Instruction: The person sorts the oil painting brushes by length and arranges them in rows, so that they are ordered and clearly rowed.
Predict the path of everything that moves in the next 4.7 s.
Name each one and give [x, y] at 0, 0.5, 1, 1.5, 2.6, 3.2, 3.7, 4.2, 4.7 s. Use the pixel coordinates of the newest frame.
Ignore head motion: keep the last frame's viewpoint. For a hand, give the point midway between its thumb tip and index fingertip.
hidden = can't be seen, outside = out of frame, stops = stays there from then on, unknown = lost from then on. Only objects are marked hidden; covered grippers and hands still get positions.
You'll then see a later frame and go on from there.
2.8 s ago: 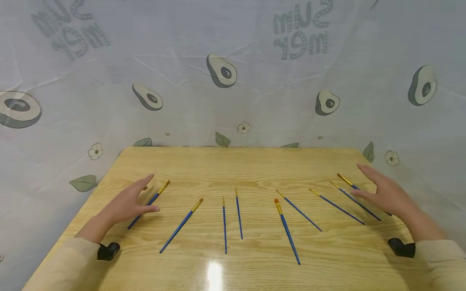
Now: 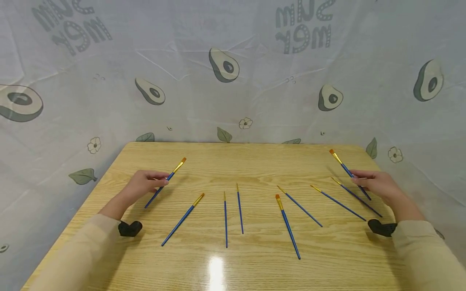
wide blue paintbrush: [166, 182] [185, 174] [201, 168] [219, 161] [233, 161] stops
wide blue paintbrush: [351, 175] [307, 163] [276, 159] [256, 161] [247, 161] stops
left hand: [173, 178] [192, 170] [207, 164] [224, 158] [239, 156] stops
right hand: [354, 174] [311, 162] [280, 159] [261, 161] [251, 160] stops

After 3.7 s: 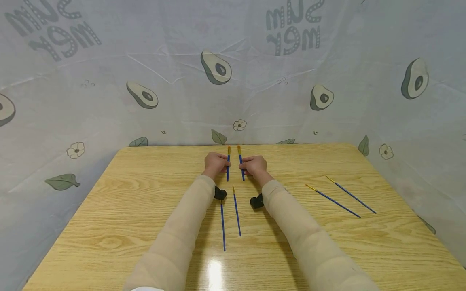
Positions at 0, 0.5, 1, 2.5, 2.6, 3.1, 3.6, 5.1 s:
left hand: [234, 161] [234, 161] [232, 158] [197, 193] [193, 196] [186, 207] [192, 210] [192, 212]
right hand: [245, 163] [245, 162] [245, 161] [277, 186] [280, 191] [287, 212] [287, 218] [286, 221]

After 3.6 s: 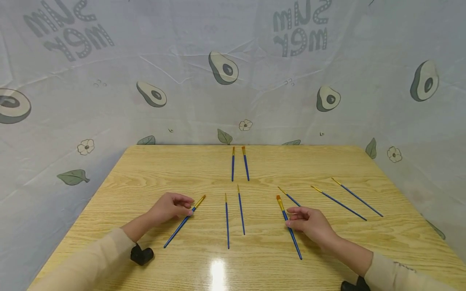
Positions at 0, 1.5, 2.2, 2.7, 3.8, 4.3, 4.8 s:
wide blue paintbrush: [185, 220] [182, 217] [181, 212] [184, 207] [201, 179] [205, 169] [210, 165]
wide blue paintbrush: [290, 227] [291, 224] [290, 221] [287, 211] [273, 172] [269, 164] [267, 162]
left hand: [197, 207] [197, 208] [196, 202] [197, 194] [208, 168] [211, 159] [216, 154]
right hand: [290, 217] [289, 220] [289, 217] [287, 206] [275, 168] [272, 160] [270, 158]

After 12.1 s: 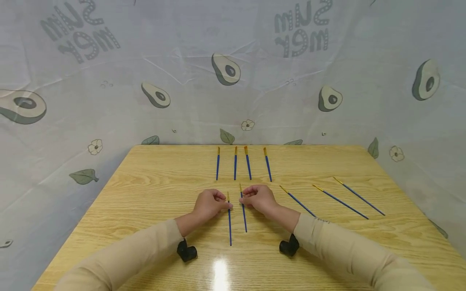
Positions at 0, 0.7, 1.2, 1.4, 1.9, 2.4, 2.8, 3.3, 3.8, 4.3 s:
thin blue paintbrush: [229, 218] [225, 218] [219, 218] [218, 218] [218, 216] [217, 216] [210, 214] stops
thin blue paintbrush: [243, 208] [243, 207] [244, 208] [245, 207] [245, 207] [246, 209] [244, 212] [238, 216] stops
left hand: [233, 203] [233, 205] [230, 206] [230, 205] [230, 204] [228, 202] [223, 200] [218, 201] [216, 205] [217, 205]
right hand: [245, 197] [245, 201] [245, 201] [245, 201] [246, 200] [246, 200] [243, 203] [239, 206] stops

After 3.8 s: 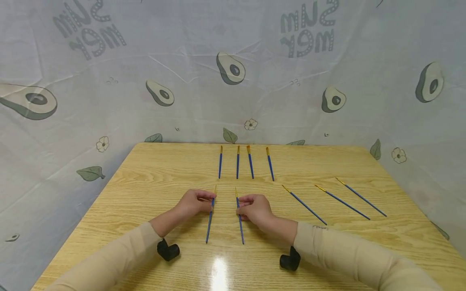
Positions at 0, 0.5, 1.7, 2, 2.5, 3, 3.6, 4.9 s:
right hand: [241, 206] [241, 205] [240, 205] [240, 205] [240, 205] [240, 204] [258, 198] [305, 191]

